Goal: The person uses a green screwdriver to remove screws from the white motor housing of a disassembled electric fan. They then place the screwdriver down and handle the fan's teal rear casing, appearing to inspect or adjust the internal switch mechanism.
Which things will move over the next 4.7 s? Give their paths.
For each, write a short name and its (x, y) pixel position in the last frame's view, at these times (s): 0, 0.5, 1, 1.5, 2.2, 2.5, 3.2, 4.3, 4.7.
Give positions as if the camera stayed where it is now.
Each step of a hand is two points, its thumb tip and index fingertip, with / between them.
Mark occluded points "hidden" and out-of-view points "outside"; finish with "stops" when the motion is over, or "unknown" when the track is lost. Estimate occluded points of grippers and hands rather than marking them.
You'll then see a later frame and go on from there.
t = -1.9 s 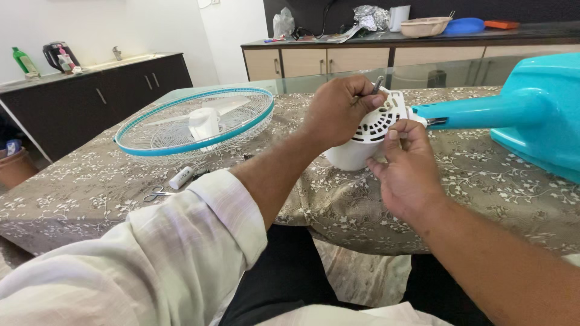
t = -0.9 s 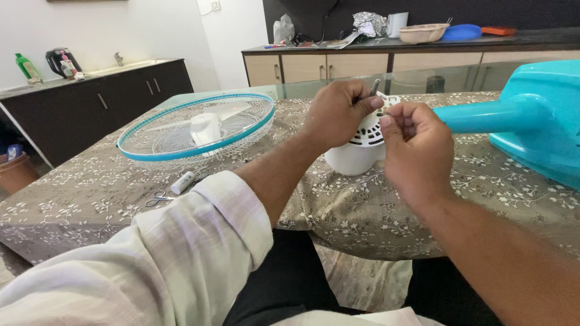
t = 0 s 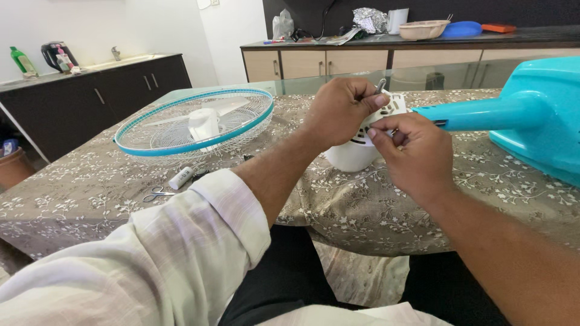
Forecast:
teal fan body with white motor housing: (458, 115) (458, 116) (459, 116) (460, 116) (462, 115) (464, 115) (456, 116) (449, 122) (450, 124)
right hand: (372, 133)/(376, 126) (375, 134)/(382, 133) (374, 133)/(381, 130) (371, 132)/(378, 130) (370, 132)/(377, 129) (368, 132)/(378, 132) (316, 204)/(333, 205) (252, 237)/(240, 203) (252, 232)/(238, 204)

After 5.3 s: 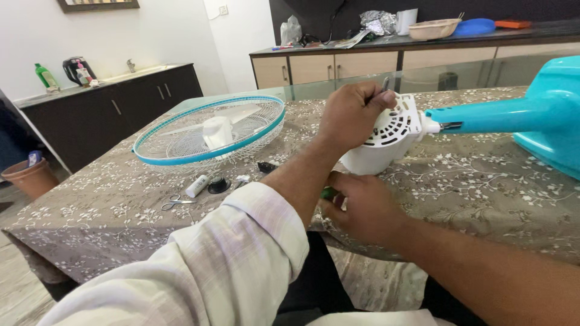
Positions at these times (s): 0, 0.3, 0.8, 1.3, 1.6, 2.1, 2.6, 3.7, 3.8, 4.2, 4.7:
teal fan body with white motor housing: (476, 118) (477, 111) (523, 103) (508, 106) (507, 107) (506, 105) (504, 104) (496, 108) (496, 108) (504, 109) (503, 109)
green screwdriver: (328, 194) (375, 162) (413, 95) (398, 93) (391, 93) (389, 90) (387, 89) (387, 88) (389, 86) (396, 89) (395, 92)
left hand: (394, 93)/(391, 100) (391, 88)/(387, 96) (388, 86)/(385, 97) (388, 87)/(382, 98) (389, 87)/(379, 100) (383, 87)/(378, 99) (385, 86)/(383, 97) (384, 88)/(380, 101) (383, 90)/(379, 104) (389, 89)/(375, 106) (390, 88)/(377, 105)
right hand: (326, 207)/(326, 189) (386, 157)/(384, 154) (420, 74)/(425, 73) (393, 83)/(411, 68) (385, 83)/(396, 51) (388, 65)/(395, 47) (388, 69)/(394, 54) (390, 69)/(398, 46) (393, 68)/(401, 48) (398, 63)/(414, 53) (394, 67)/(410, 56)

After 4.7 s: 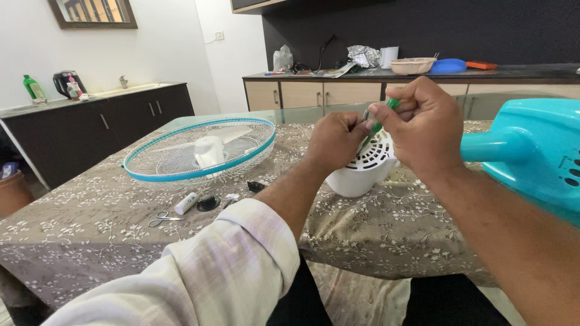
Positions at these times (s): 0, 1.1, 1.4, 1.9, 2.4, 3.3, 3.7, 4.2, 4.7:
teal fan body with white motor housing: (469, 147) (463, 145) (466, 145) (461, 146) (463, 145) (461, 146) (458, 146) stops
green screwdriver: (376, 128) (370, 124) (369, 128) (365, 129) (369, 128) (366, 129) stops
left hand: (372, 123)/(362, 137) (369, 122)/(368, 132) (369, 121)/(365, 131) (365, 123)/(362, 130) (368, 122)/(362, 135) (366, 124)/(363, 131) (368, 122)/(364, 128) (364, 120)/(366, 123) (365, 121)/(363, 128)
right hand: (375, 107)/(388, 98) (377, 114)/(378, 94) (369, 111)/(378, 97) (368, 113)/(372, 93) (369, 106)/(383, 97) (367, 109)/(378, 96) (367, 112)/(375, 99) (353, 110)/(376, 100) (365, 115)/(365, 97)

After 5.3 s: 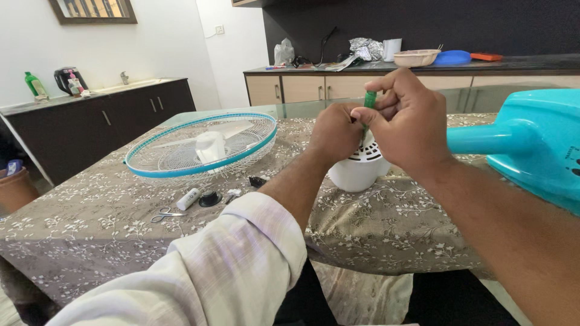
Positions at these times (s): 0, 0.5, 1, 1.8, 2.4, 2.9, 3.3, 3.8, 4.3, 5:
teal fan body with white motor housing: (458, 139) (464, 140) (496, 142) (456, 141) (455, 141) (453, 137) (453, 142) (453, 152) (450, 153) (445, 155)
green screwdriver: (368, 116) (375, 127) (405, 119) (443, 168) (476, 209) stops
left hand: (362, 118)/(365, 122) (373, 114)/(359, 128) (374, 115)/(370, 125) (376, 114)/(372, 125) (375, 115)/(370, 124) (375, 115)/(369, 125) (378, 128)/(373, 133) (391, 178)/(368, 138) (356, 173)/(367, 205) (367, 187)/(378, 199)
right hand: (355, 110)/(372, 92) (373, 103)/(380, 94) (414, 95)/(431, 88) (463, 189)/(477, 181) (433, 214)/(437, 209) (427, 171)/(434, 167) (408, 167)/(408, 170) (400, 184)/(388, 176) (398, 185)/(388, 175) (402, 186)/(396, 178)

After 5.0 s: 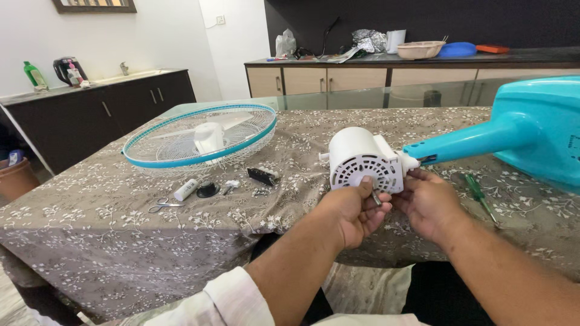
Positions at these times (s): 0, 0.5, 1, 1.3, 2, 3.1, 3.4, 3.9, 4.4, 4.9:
teal fan body with white motor housing: (449, 146) (458, 144) (460, 148) (455, 144) (461, 148) (472, 138) (472, 139) (503, 141) (508, 144) (498, 145)
left hand: (369, 177)/(380, 190) (365, 178)/(375, 183) (369, 184)/(375, 190) (361, 183)/(375, 197) (365, 200)/(380, 181) (380, 121)/(376, 118) (380, 126)/(378, 125) (382, 125)/(379, 124) (381, 126)/(379, 124) (383, 130)/(378, 126)
right hand: (404, 177)/(399, 169) (411, 173)/(413, 164) (411, 172)/(404, 172) (410, 175)/(410, 174) (418, 178)/(418, 177) (418, 175)/(416, 175) (420, 178)/(419, 172) (432, 136)/(439, 139) (410, 135)/(414, 128) (399, 139)/(399, 135)

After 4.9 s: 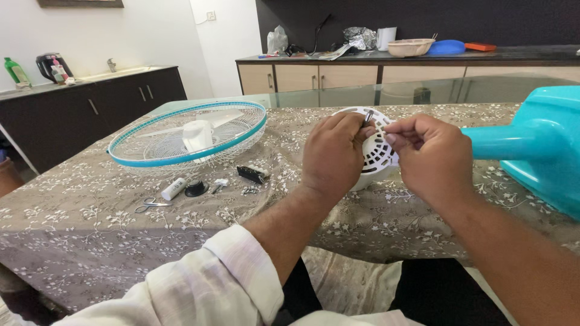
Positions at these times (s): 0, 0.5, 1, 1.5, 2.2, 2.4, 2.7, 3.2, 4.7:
teal fan body with white motor housing: (480, 143) (477, 143) (478, 144) (471, 142) (466, 142) (463, 143) (463, 142) (460, 142) (499, 143)
right hand: (386, 137)/(386, 133) (383, 139)/(383, 131) (382, 139)/(386, 126) (379, 141)/(379, 135) (381, 143)/(382, 137) (378, 149)/(377, 140) (380, 152)/(377, 142) (451, 177)/(461, 175) (402, 104)/(438, 59)

